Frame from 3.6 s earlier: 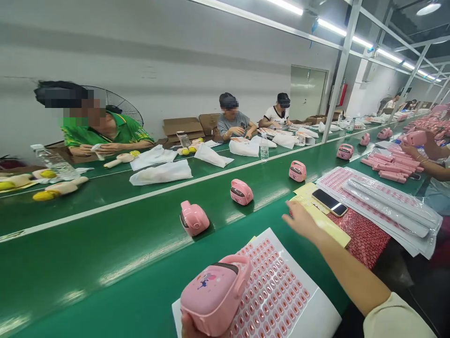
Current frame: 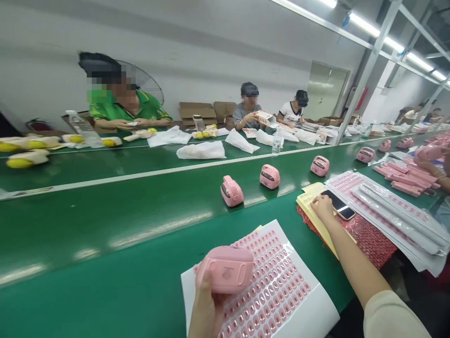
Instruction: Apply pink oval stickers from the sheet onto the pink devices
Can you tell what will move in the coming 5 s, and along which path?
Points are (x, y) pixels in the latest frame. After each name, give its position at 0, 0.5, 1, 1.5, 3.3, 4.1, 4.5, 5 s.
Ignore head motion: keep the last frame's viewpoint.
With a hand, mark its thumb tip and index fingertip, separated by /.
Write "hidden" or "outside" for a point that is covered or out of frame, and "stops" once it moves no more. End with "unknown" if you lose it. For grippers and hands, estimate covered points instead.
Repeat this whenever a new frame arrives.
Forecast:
pink device with handle: (226, 269) (218, 267) (215, 268) (216, 268) (214, 268) (244, 251) (236, 267) (223, 271)
left hand: (209, 264)/(214, 253) (204, 270)/(190, 262) (204, 269)/(191, 263) (203, 269)/(191, 262) (195, 272)/(192, 261) (235, 269)/(229, 264) (243, 272)/(215, 256) (213, 276)/(210, 256)
right hand: (312, 204)/(312, 205) (230, 280)/(228, 271) (231, 271)/(230, 278) (229, 270)/(228, 278) (229, 269)/(225, 256) (251, 265)/(256, 237) (244, 280)/(247, 254) (231, 291)/(233, 257)

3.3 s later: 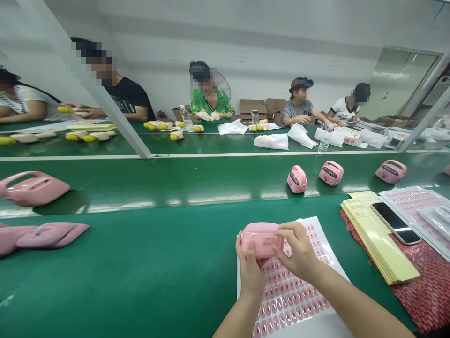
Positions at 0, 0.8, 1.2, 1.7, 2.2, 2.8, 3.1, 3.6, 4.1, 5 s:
pink device with handle: (262, 240) (289, 235) (280, 245) (273, 243) (254, 239) (256, 236) (257, 237) (260, 238) (255, 238) (292, 250)
left hand: (250, 238)/(244, 229) (279, 248)/(274, 242) (286, 253)/(262, 232) (263, 246)/(258, 230) (233, 236)/(241, 225) (238, 237)/(249, 221) (237, 237)/(250, 221) (236, 240)/(251, 224) (228, 240)/(240, 223) (289, 267)/(273, 237)
right hand: (275, 246)/(274, 233) (289, 250)/(300, 227) (283, 260)/(290, 239) (272, 265)/(281, 237) (300, 226)/(298, 226) (272, 224)/(273, 231) (269, 228)/(271, 234) (265, 239)/(273, 217) (289, 224)/(285, 216) (282, 244)/(283, 245)

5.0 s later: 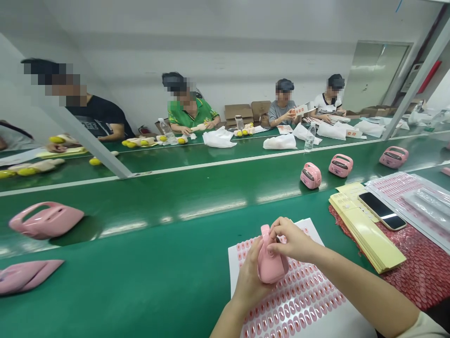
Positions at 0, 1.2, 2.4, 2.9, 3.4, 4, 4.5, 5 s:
pink device with handle: (271, 257) (274, 260) (304, 174) stops
pink device with handle: (311, 176) (311, 176) (321, 175) (284, 221) (256, 250) (258, 250) (259, 250) (252, 249)
right hand: (269, 249)/(269, 251) (269, 244)/(265, 228) (327, 171)/(325, 168) (297, 208)/(293, 206) (334, 210)/(330, 206) (348, 205)/(346, 209) (346, 205)/(347, 210) (286, 231)/(289, 236)

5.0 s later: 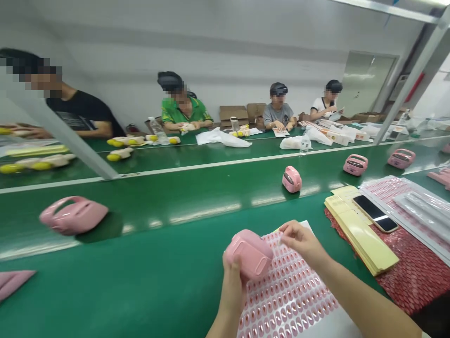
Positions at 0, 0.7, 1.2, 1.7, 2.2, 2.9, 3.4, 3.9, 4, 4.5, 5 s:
pink device with handle: (248, 255) (246, 255) (245, 255) (243, 250) (221, 254) (221, 256) (222, 258) (226, 258) (227, 258) (227, 254) (270, 265)
left hand: (235, 253)/(234, 242) (238, 255)/(233, 243) (226, 250)/(236, 241) (213, 257)/(220, 236) (191, 258)/(213, 240) (197, 262)/(225, 238) (211, 259)/(229, 235) (206, 263)/(236, 239) (209, 262)/(239, 239) (208, 257)/(225, 239) (276, 282)/(257, 244)
right hand: (282, 236)/(285, 240) (258, 250)/(259, 255) (287, 237)/(287, 239) (345, 196)/(346, 195) (287, 230)/(281, 224) (235, 250)/(240, 254) (241, 246)/(242, 254) (239, 250)/(242, 224) (240, 246)/(242, 224) (277, 236)/(275, 236) (263, 244)/(266, 246)

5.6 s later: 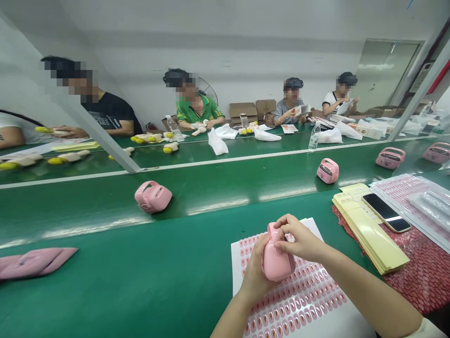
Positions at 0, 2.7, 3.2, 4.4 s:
pink device with handle: (278, 254) (304, 171) stops
yellow backing strip: (371, 232) (355, 233) (357, 234) (355, 236)
left hand: (282, 274)/(269, 239) (276, 258)/(275, 246) (279, 257)/(279, 247) (279, 261)/(279, 253)
right hand: (275, 247)/(279, 249) (333, 204)/(340, 195) (335, 204)/(341, 195) (324, 190)/(327, 186)

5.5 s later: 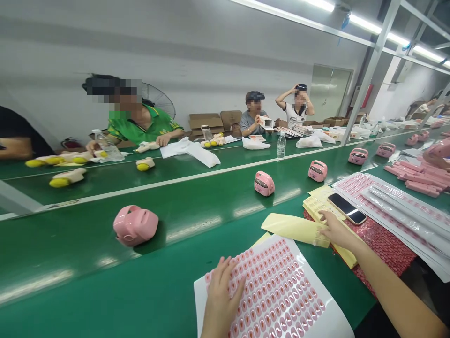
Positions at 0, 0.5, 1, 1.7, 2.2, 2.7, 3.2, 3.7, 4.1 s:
sheet of pink oval stickers: (269, 296) (271, 301) (274, 304) (265, 290) stops
yellow backing strip: (297, 230) (310, 213) (302, 243) (299, 240) stops
left hand: (241, 278)/(239, 263) (220, 280)/(216, 291) (224, 282)/(217, 289) (238, 283)/(235, 265) (237, 284)/(236, 266) (236, 285)/(235, 267) (235, 285)/(235, 267) (236, 283)/(236, 266) (234, 286)/(234, 267)
right hand: (322, 229)/(316, 215) (329, 196)/(325, 201) (277, 218)/(273, 218) (316, 205)/(312, 196) (308, 207)/(316, 197) (318, 212)/(322, 205) (327, 211)/(322, 214) (324, 217)/(326, 218) (323, 206)/(330, 212)

